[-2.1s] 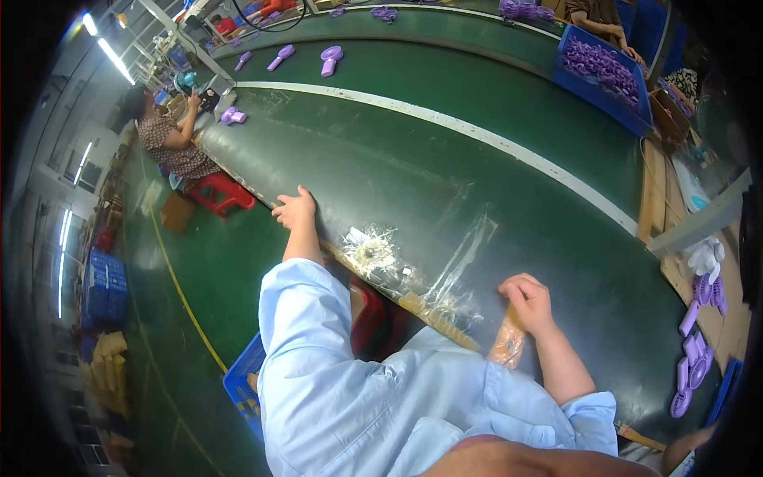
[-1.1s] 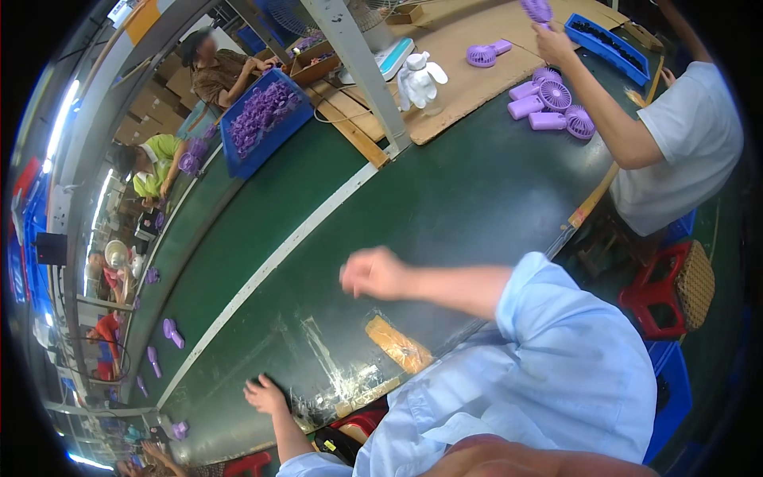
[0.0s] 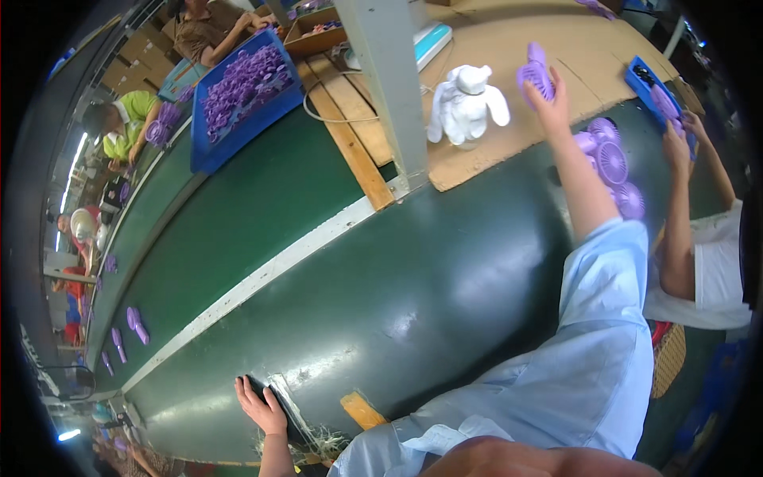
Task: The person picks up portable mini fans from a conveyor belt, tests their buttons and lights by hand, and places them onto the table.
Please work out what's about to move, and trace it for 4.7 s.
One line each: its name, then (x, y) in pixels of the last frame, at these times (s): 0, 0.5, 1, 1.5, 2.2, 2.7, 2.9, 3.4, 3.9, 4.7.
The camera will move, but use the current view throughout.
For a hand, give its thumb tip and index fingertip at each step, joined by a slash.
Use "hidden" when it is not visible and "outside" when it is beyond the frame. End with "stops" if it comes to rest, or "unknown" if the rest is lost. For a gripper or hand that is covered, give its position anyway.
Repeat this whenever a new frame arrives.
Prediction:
purple handheld mini fan: (536, 76) (542, 117) (555, 139) (583, 174) stops
left hand: (265, 391)/(245, 379) (265, 388)/(243, 378) (274, 378)/(248, 370) (257, 378)/(237, 365) (202, 399)/(195, 402) (216, 401)/(210, 405) stops
right hand: (525, 84)/(547, 69) (521, 151)/(558, 111) (544, 80)/(556, 63) (332, 364)/(329, 357) (315, 367)/(318, 360) (335, 344)/(335, 343) (336, 337)/(337, 337) (339, 343)/(339, 341) outside outside

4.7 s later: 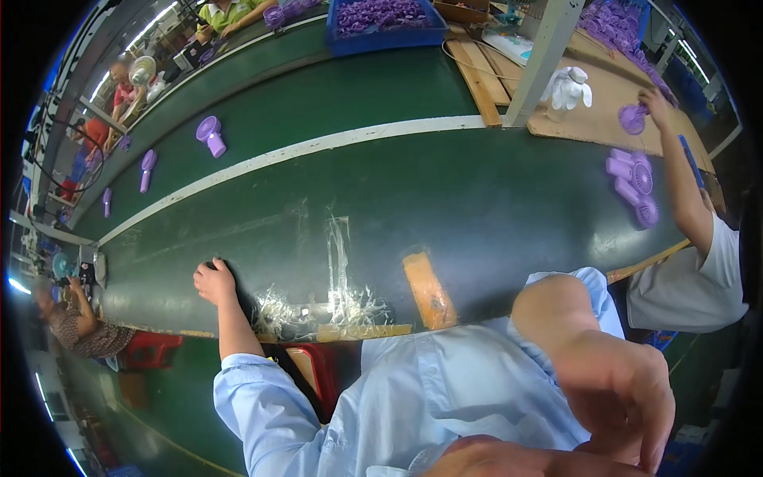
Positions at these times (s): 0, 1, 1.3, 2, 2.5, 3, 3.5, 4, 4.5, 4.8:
purple handheld mini fan: hidden hidden hidden (167, 270) (167, 280) (201, 220) (355, 213) (389, 213) (381, 215) (380, 216)
left hand: (215, 260)/(202, 266) (200, 256)/(184, 263) (191, 255)/(179, 264) (200, 247)/(192, 256) (187, 265)/(158, 276) (206, 223)/(190, 211) (294, 210)/(350, 181) (341, 208)/(397, 193) (368, 205)/(401, 197) (351, 208)/(391, 198)
right hand: (606, 445)/(588, 460) (349, 257)/(357, 259) (343, 261)/(350, 262) (343, 263)/(344, 259) (352, 257)/(358, 257) (343, 253)/(349, 250) (392, 242)/(388, 242) (406, 266)/(404, 238) (402, 276)/(402, 236) (392, 281)/(398, 248)

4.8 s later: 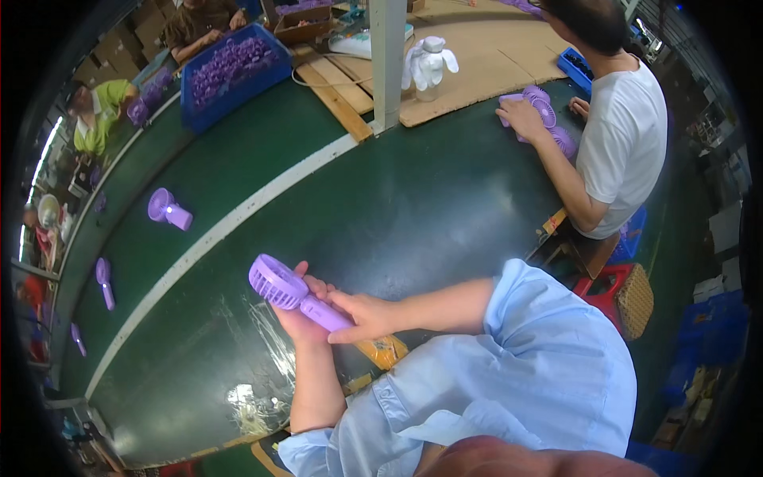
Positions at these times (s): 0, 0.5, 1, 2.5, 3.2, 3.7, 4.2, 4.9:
purple handheld mini fan: (296, 295) (288, 313) (288, 311) (296, 307) (314, 281) (324, 281) (321, 285) (296, 289)
left hand: (273, 288)/(303, 265) (271, 299)/(292, 272) (279, 283)/(297, 265) (272, 287)/(275, 281) (168, 382)/(155, 394) (158, 376)/(149, 388) (154, 375)/(148, 387) (179, 396)/(168, 404)
right hand: (334, 343)/(328, 308) (332, 348)/(321, 314) (327, 342)/(327, 320) (337, 341)/(333, 322) (347, 319)/(343, 300) (356, 321)/(350, 304) (353, 327)/(349, 308) (336, 330)/(344, 311)

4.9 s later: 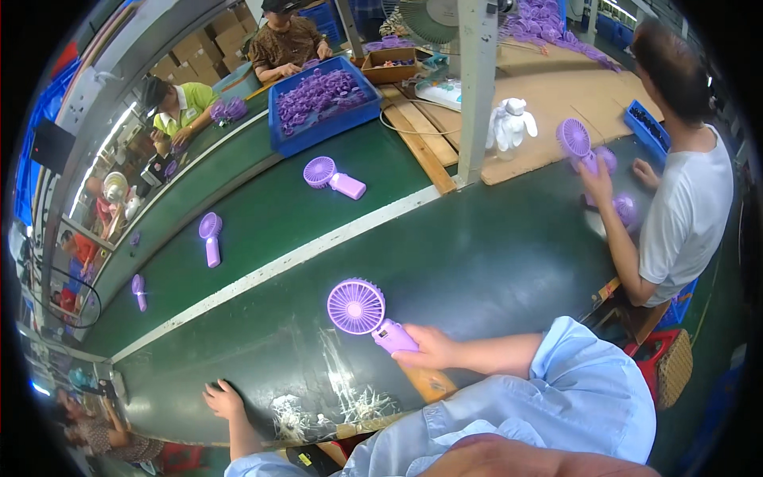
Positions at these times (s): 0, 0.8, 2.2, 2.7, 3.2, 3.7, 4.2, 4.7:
purple handheld mini fan: (371, 317) (427, 267) (570, 150) stops
purple handheld mini fan: (333, 178) (333, 178) (333, 178) (379, 153) (324, 229) (326, 229) (319, 225) (402, 248)
purple handheld mini fan: (211, 236) (211, 236) (211, 236) (211, 236) (211, 236) (231, 205) (223, 312) (310, 362)
left hand: (219, 381)/(205, 385) (229, 383)/(219, 382) (253, 369)/(232, 359) (252, 326)/(230, 318) (236, 276)/(218, 272) (266, 229)/(248, 222) (275, 334)/(287, 326) (365, 329)/(359, 319)
right hand: (395, 358)/(405, 343) (413, 297)/(409, 294) (409, 235)/(415, 237) (391, 176)/(397, 154) (338, 261)/(339, 231) (338, 257)/(342, 231) (332, 251)/(342, 228) (389, 298)/(390, 279)

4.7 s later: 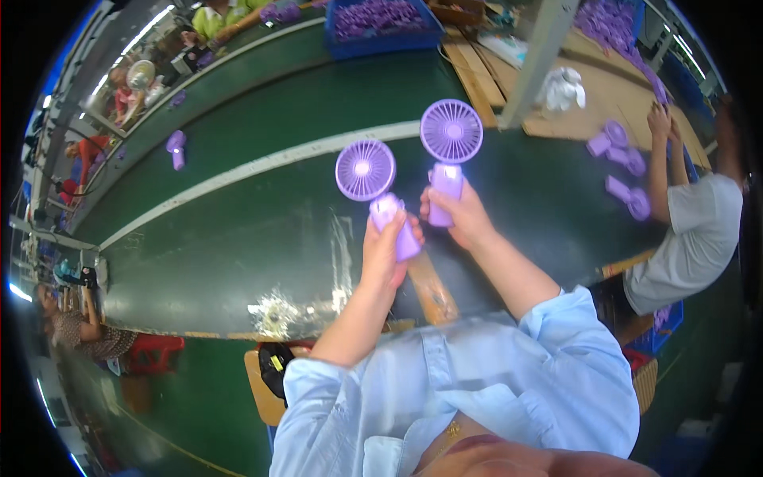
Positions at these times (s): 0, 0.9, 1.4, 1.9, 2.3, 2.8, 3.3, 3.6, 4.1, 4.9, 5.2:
purple handheld mini fan: (448, 155) (481, 161) (478, 167) (466, 175) (467, 175) (465, 176) (461, 176) (459, 177) (459, 176) (462, 194) (463, 195)
purple handheld mini fan: (376, 193) (449, 191) (442, 196) (409, 180) (411, 181) (410, 184) (409, 184) (406, 184) (406, 186) (426, 196) (435, 192)
left hand: (401, 213)/(393, 206) (442, 232)/(439, 204) (433, 223)/(440, 218) (411, 218)/(409, 206) (407, 218)/(410, 209) (412, 214)/(414, 208) (412, 213)/(415, 209) (411, 213)/(414, 209) (410, 212)/(414, 208) (397, 205)/(439, 223) (431, 224)/(450, 224)
right hand: (430, 190)/(433, 176) (490, 178)/(461, 180) (475, 192)/(458, 184) (459, 208)/(452, 204) (464, 211)/(453, 205) (464, 205)/(456, 201) (461, 205)/(453, 203) (460, 203)/(453, 202) (461, 201)/(453, 200) (475, 200)/(447, 205) (472, 210)/(451, 209)

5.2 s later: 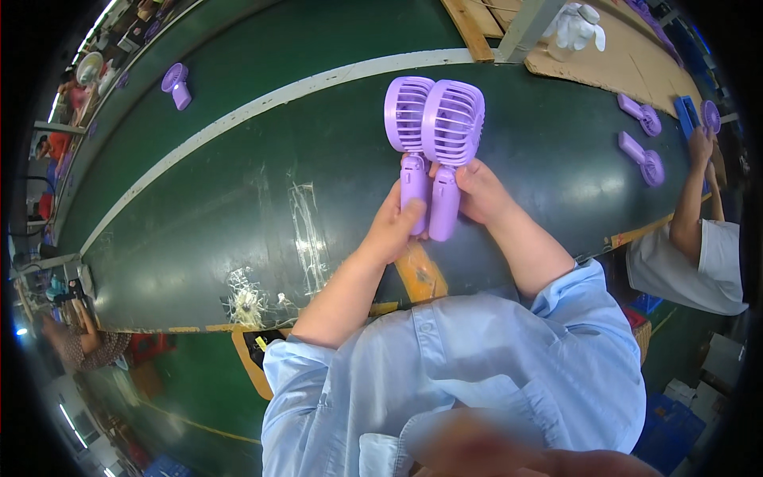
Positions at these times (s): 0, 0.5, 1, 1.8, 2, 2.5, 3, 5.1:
purple handheld mini fan: (449, 153) (453, 146) (560, 121) (602, 125) stops
purple handheld mini fan: (411, 148) (413, 145) (533, 121) (608, 99) stops
purple handheld mini fan: (176, 83) (176, 83) (176, 83) (176, 83) (176, 83) (189, 49) (185, 59) (192, 149)
left hand: (407, 191)/(434, 184) (441, 206)/(428, 179) (441, 207)/(450, 206) (373, 153)/(384, 154) (278, 111)/(277, 113) (228, 67)/(208, 77) (221, 95)/(203, 98) (301, 201)/(278, 181)
right hand: (462, 172)/(434, 168) (468, 160)/(436, 170) (583, 123)/(552, 112) (375, 107)/(380, 111) (353, 117)/(366, 120) stops

